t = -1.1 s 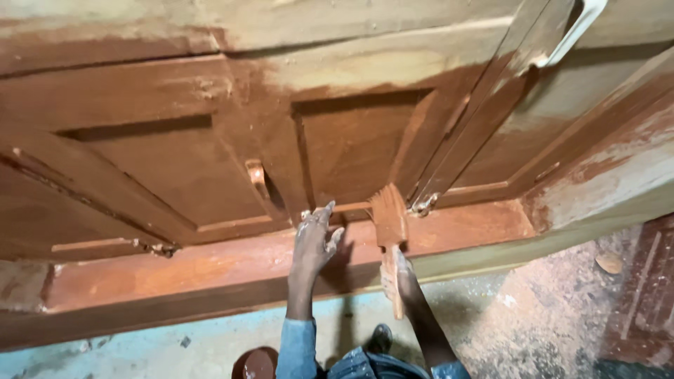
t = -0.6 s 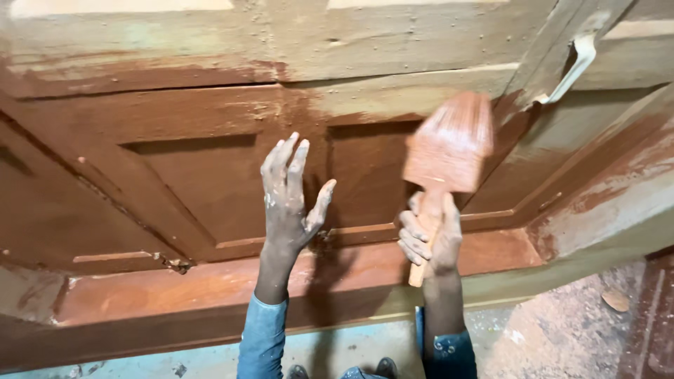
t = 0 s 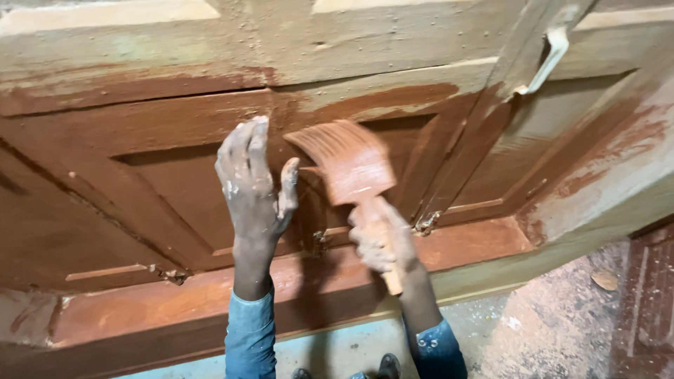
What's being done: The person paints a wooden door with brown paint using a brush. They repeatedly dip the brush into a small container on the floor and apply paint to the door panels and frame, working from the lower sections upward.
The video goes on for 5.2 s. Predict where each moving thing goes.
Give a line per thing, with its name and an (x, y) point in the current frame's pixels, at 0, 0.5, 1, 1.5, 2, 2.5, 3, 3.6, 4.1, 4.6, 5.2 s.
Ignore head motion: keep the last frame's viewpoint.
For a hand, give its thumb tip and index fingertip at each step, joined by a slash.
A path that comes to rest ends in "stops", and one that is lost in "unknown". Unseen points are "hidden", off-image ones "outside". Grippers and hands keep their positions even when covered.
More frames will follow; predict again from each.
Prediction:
wide paintbrush with wooden handle: (359, 184) (520, 159) (315, 203) (452, 171) (310, 173) (395, 153) (458, 146) (536, 155) (442, 221) (459, 226) (417, 250)
left hand: (297, 158)/(263, 122) (355, 148)/(327, 108) (245, 147)/(226, 116) (243, 150)/(224, 112) (205, 160)/(186, 120) (212, 156)/(209, 113) (270, 146)/(272, 109) (362, 137)/(357, 125) (421, 166)/(419, 163) (401, 198)/(400, 196) (399, 209)/(396, 207)
right hand: (380, 198)/(360, 221) (519, 177)/(486, 192) (337, 210)/(326, 243) (457, 190)/(425, 201) (329, 192)/(303, 220) (410, 170)/(384, 189) (471, 167)/(439, 183) (531, 186)/(499, 191) (448, 239)/(441, 251) (462, 248)/(457, 258) (423, 259)/(421, 277)

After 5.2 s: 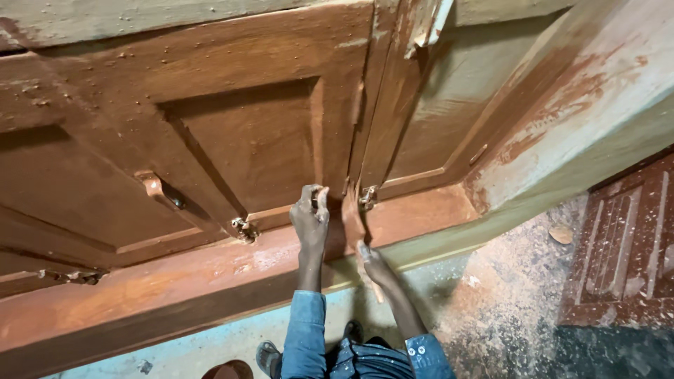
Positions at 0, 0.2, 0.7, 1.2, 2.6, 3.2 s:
wide paintbrush with wooden handle: (356, 232) (358, 240) (404, 202) (360, 239) (287, 257) (236, 275)
left hand: (322, 190)/(319, 189) (324, 196)/(326, 190) (316, 202)/(318, 198) (319, 222)/(326, 217) (255, 248)/(253, 237) (211, 249)/(197, 239)
right hand: (361, 241)/(360, 260) (366, 248)/(361, 264) (410, 223)/(395, 246) (369, 245)/(356, 266) (289, 267)/(285, 280) (252, 285)/(250, 297)

